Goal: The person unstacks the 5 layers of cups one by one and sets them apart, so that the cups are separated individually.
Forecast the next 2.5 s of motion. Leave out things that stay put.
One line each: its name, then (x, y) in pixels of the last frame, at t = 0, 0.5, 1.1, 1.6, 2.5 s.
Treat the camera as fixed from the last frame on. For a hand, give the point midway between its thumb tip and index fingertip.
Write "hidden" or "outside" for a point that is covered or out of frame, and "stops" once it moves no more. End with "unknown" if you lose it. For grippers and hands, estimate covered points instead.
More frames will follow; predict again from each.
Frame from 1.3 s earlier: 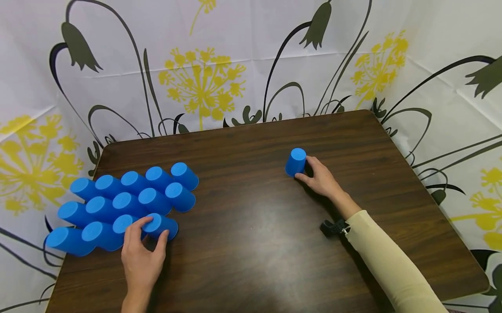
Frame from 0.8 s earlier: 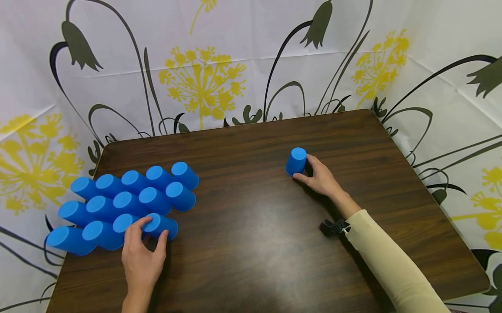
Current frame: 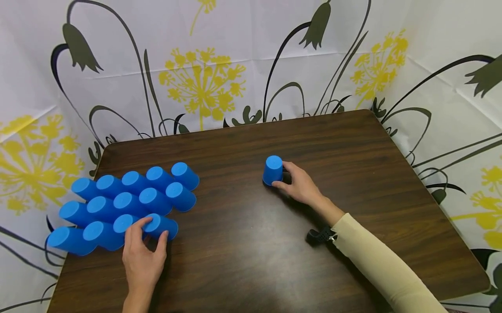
blue plastic cup: (273, 170) (218, 203) (187, 217) stops
right hand: (265, 172) (213, 203) (183, 218) (181, 217) (191, 213)

